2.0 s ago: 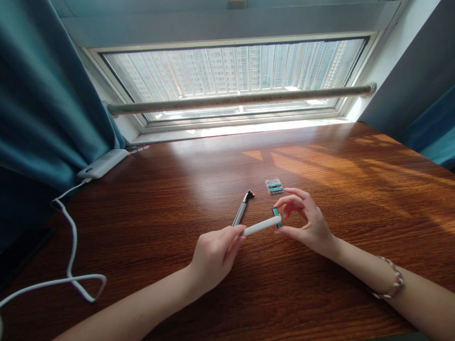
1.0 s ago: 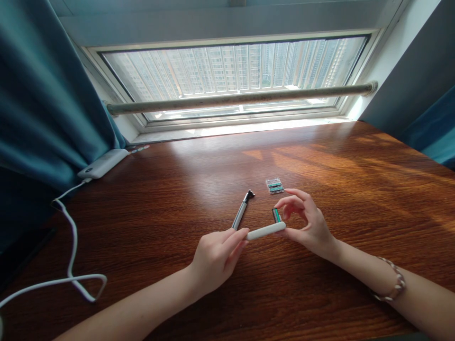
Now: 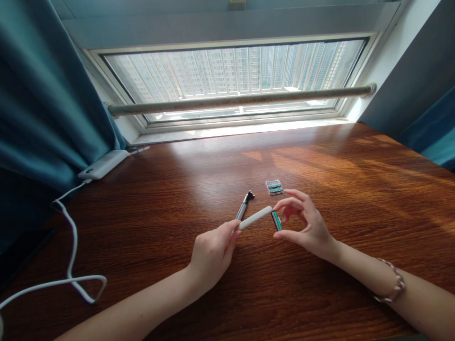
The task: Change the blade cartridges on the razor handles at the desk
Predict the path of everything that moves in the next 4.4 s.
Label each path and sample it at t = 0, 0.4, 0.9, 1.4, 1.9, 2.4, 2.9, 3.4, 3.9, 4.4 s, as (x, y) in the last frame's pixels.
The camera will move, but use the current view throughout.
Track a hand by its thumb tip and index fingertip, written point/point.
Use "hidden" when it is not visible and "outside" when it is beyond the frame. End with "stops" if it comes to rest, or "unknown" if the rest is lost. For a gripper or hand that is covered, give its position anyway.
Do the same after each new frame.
white toothbrush: (253, 219) (255, 221) (257, 223) (261, 229) (257, 223) (258, 226) (258, 225) (260, 229) (258, 225) (255, 220)
right hand: (277, 236)/(286, 194) (278, 235)/(288, 192) (279, 231)/(290, 191) (277, 235)/(285, 195) (278, 234)/(291, 192) (280, 234)/(295, 190) (280, 234)/(293, 191) (277, 238)/(288, 195) (278, 240)/(286, 197) (281, 229)/(293, 189)

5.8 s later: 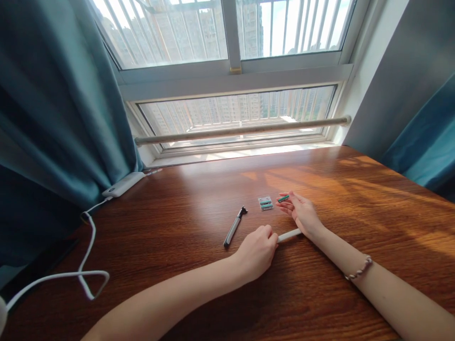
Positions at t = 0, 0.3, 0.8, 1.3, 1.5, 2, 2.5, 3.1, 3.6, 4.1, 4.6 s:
white toothbrush: (284, 237) (284, 237) (274, 240) stops
green and black razor cartridge: (283, 199) (280, 201) (280, 198) (262, 191) (263, 194) (264, 192) (262, 188) (262, 186) (262, 186) (261, 187) (260, 190)
green and black razor cartridge: (267, 207) (267, 207) (267, 207) (267, 207) (267, 207) (267, 202) (265, 198) (264, 195) (263, 195) (262, 197) (261, 201)
clear plastic cartridge case: (265, 203) (265, 203) (265, 203) (264, 202) (263, 203) (266, 198) (264, 193) (264, 192) (263, 191) (262, 192) (261, 196)
left hand: (277, 245)/(275, 246) (277, 245)/(275, 243) (266, 224)/(264, 220) (264, 213)/(260, 199) (263, 212)/(260, 199) (265, 209)/(261, 193) (262, 203)/(260, 187) (261, 201)/(258, 186) (261, 201)/(258, 185) (256, 193)/(260, 191) (259, 198)/(261, 199)
right hand: (290, 192)/(282, 195) (285, 194)/(281, 198) (284, 194)/(282, 194) (267, 193)/(265, 189) (266, 197)/(264, 193) (267, 195)/(265, 191) (268, 193)/(265, 184) (268, 200)/(265, 183) (268, 200)/(265, 183) (266, 201)/(264, 184) (265, 205)/(262, 187)

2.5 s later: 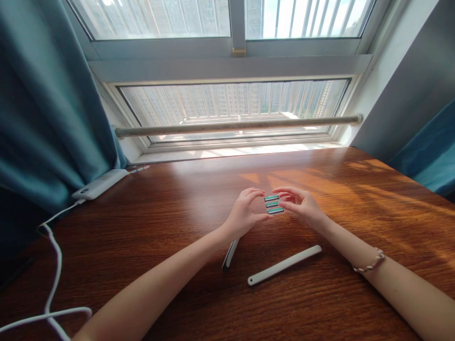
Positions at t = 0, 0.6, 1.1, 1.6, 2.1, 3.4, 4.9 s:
green and black razor cartridge: (275, 210) (274, 208) (274, 208) (272, 210) (271, 215) (272, 235) (272, 235)
left hand: (272, 218)/(269, 197) (270, 215)/(267, 195) (271, 215)/(267, 194) (265, 205)/(269, 203) (268, 211)/(269, 212) (269, 212)/(270, 207) (265, 208)/(271, 207)
right hand: (279, 205)/(274, 192) (280, 214)/(275, 192) (279, 214)/(276, 192) (277, 216)/(274, 193) (276, 221)/(272, 197) (277, 211)/(275, 190) (274, 217)/(272, 195)

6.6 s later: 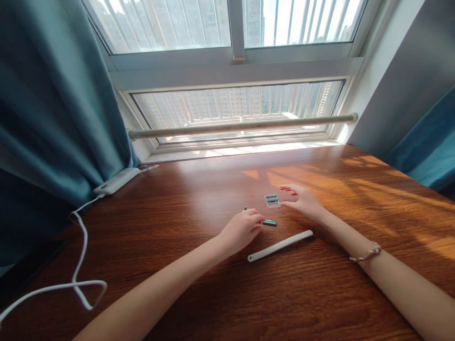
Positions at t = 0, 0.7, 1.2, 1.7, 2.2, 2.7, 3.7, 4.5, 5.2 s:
white toothbrush: (280, 245) (280, 244) (301, 227) (272, 220) (269, 225) (269, 226) (269, 226) (271, 226) (268, 238)
green and black razor cartridge: (269, 223) (270, 224) (269, 216) (245, 224) (247, 230) (247, 231) (249, 234) (247, 230) (246, 229)
left hand: (263, 225)/(266, 225) (271, 227)/(271, 226) (269, 221)/(271, 222) (242, 224)/(248, 223) (245, 228)/(251, 229) (244, 228)/(249, 228) (245, 231)/(249, 234) (245, 229)/(248, 229) (245, 227)/(246, 229)
right hand: (282, 204)/(280, 190) (279, 255)/(276, 246) (294, 228)/(298, 229) (285, 230)/(273, 217) (287, 235)/(271, 222) (286, 235)/(271, 222) (286, 235)/(271, 222) (288, 234)/(275, 223) (286, 239)/(273, 230)

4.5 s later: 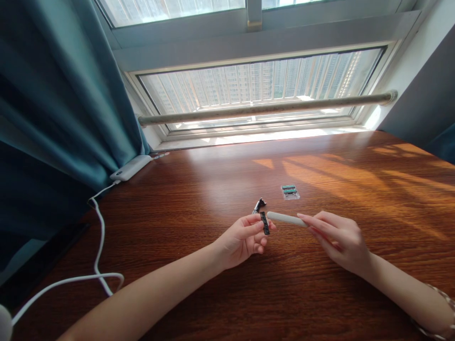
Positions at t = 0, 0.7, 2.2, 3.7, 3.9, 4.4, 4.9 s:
white toothbrush: (291, 220) (289, 233) (291, 219) (291, 228) (291, 228) (290, 223) (290, 232)
green and black razor cartridge: (265, 224) (264, 222) (266, 226) (266, 234) (267, 236) (266, 226) (265, 224)
left hand: (265, 223)/(268, 223) (264, 221)/(265, 223) (266, 224)/(269, 227) (267, 231)/(266, 229) (268, 232)/(273, 222) (273, 240)/(272, 212) (273, 244)/(270, 217)

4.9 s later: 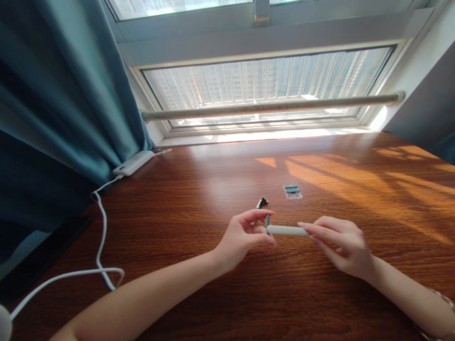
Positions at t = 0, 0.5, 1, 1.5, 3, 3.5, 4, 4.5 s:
white toothbrush: (293, 231) (294, 232) (295, 222) (295, 229) (293, 233) (294, 222) stops

